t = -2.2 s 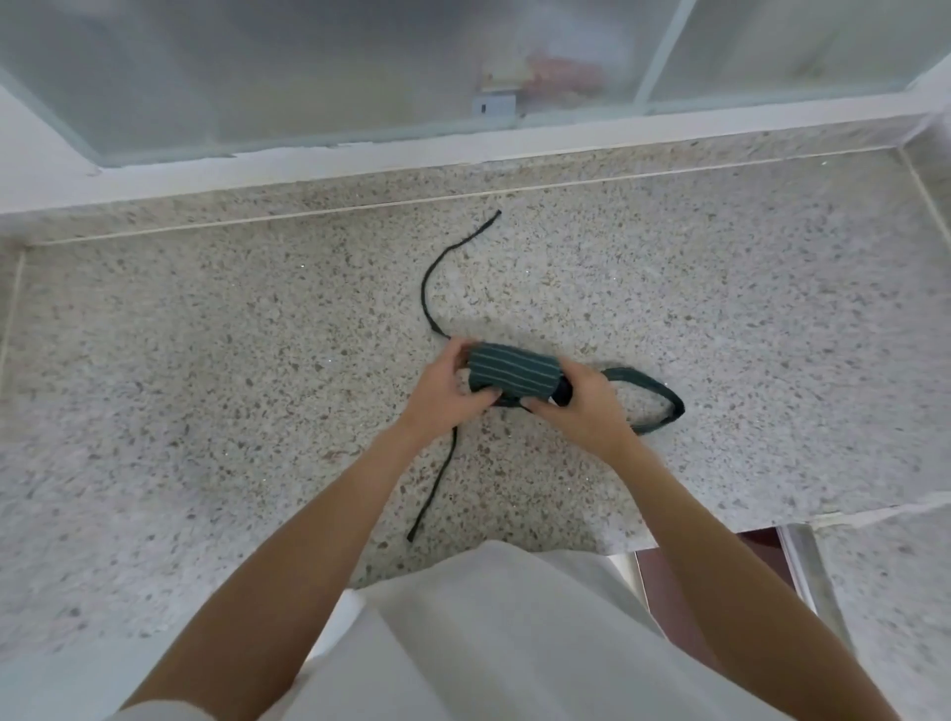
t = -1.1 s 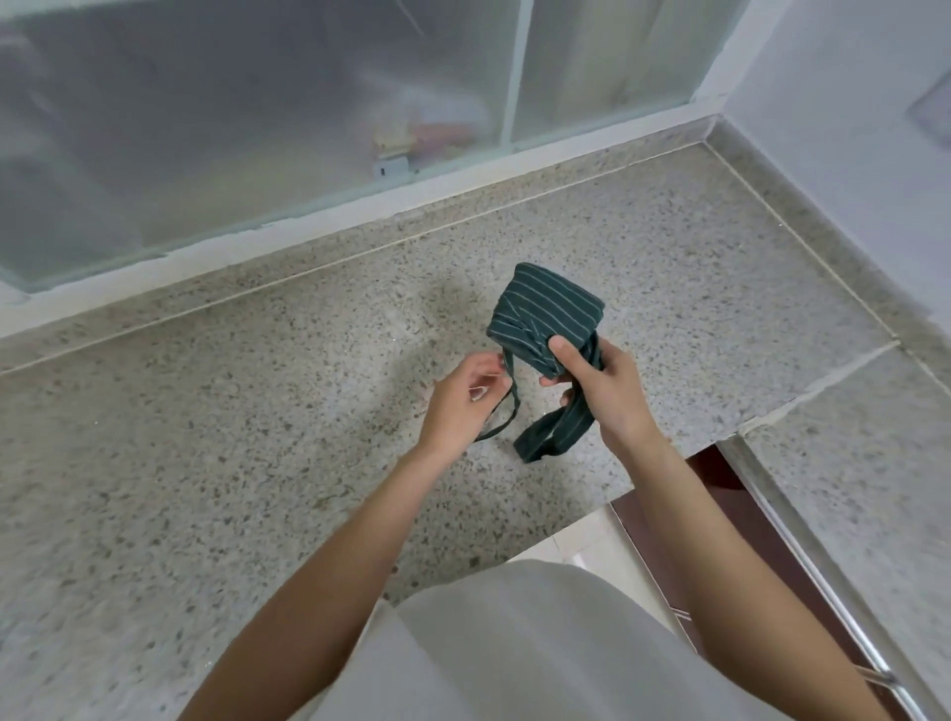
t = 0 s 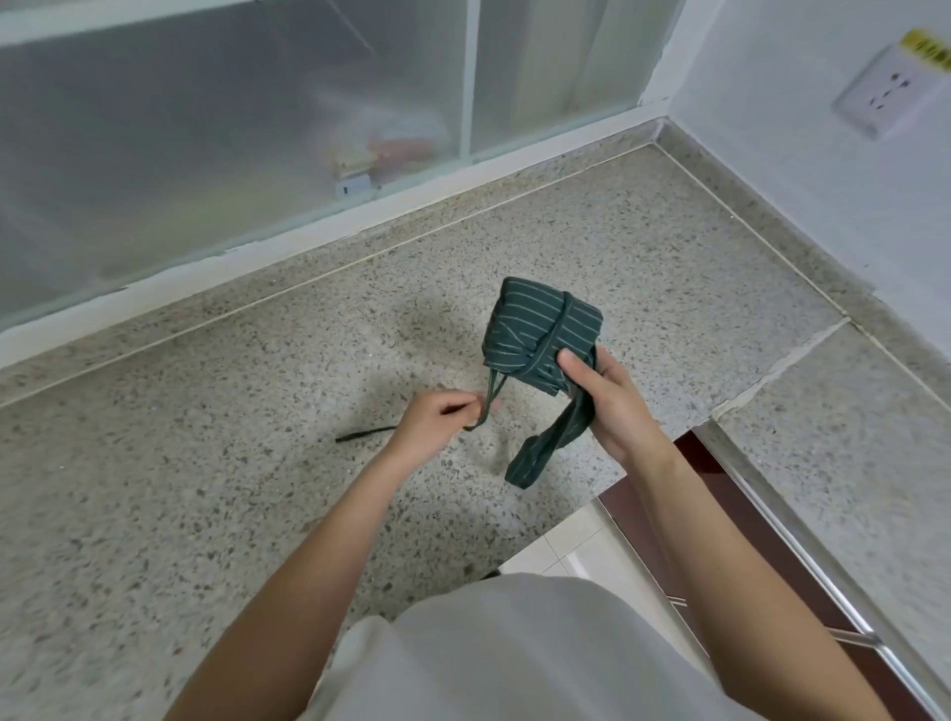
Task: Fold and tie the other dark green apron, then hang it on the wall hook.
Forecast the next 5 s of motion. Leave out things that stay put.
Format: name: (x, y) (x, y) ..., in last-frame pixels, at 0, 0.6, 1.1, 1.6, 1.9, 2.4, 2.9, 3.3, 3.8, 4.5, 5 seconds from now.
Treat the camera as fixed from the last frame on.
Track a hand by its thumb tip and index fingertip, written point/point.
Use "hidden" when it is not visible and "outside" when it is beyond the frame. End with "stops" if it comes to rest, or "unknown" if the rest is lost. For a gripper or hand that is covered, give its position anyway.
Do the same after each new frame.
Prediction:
dark green striped apron: (541, 334) (543, 359) (509, 363) (443, 358) (456, 359) (460, 360) (472, 366) (441, 387) (433, 413) (416, 417) (414, 419)
left hand: (480, 406)/(492, 399) (477, 411)/(490, 409) (471, 365)/(471, 356) (423, 370)/(422, 366) (442, 365)/(442, 358) (428, 411)/(420, 407) (406, 402)/(404, 396) (410, 358)/(411, 360) (414, 411)/(412, 397) (388, 414)/(392, 407) (361, 434)/(365, 434)
right hand: (560, 354)/(544, 332) (559, 369)/(545, 340) (516, 364)/(520, 359) (442, 353)/(459, 352) (464, 345)/(467, 330) (457, 394)/(439, 386) (448, 375)/(442, 370) (413, 382)/(420, 383) (422, 397)/(409, 397) (406, 406)/(397, 403) (426, 403)/(419, 403)

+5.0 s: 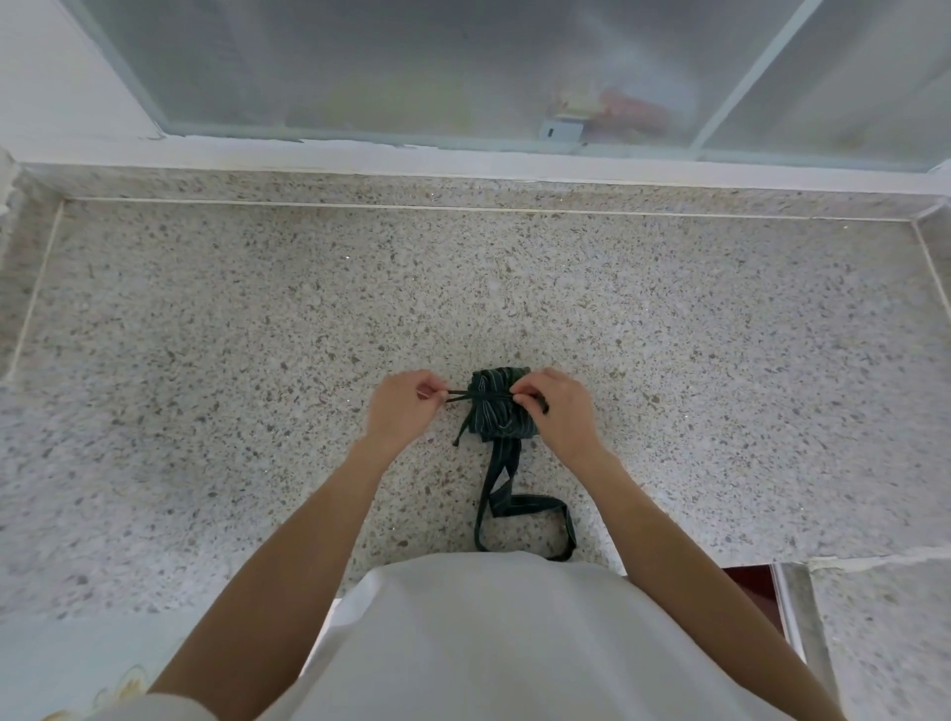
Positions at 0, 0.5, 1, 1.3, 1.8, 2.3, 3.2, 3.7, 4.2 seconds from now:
dark green striped apron: (501, 403) (501, 403) (500, 396) (503, 406) outside outside hidden hidden hidden
left hand: (445, 391)/(448, 392) (433, 389)/(441, 369) (490, 543)/(510, 532) (510, 531)/(506, 528) (855, 699)/(847, 676) outside unknown
right hand: (521, 394)/(515, 391) (543, 409)/(556, 377) (576, 564)/(545, 524) (594, 599)/(599, 596) outside outside unknown

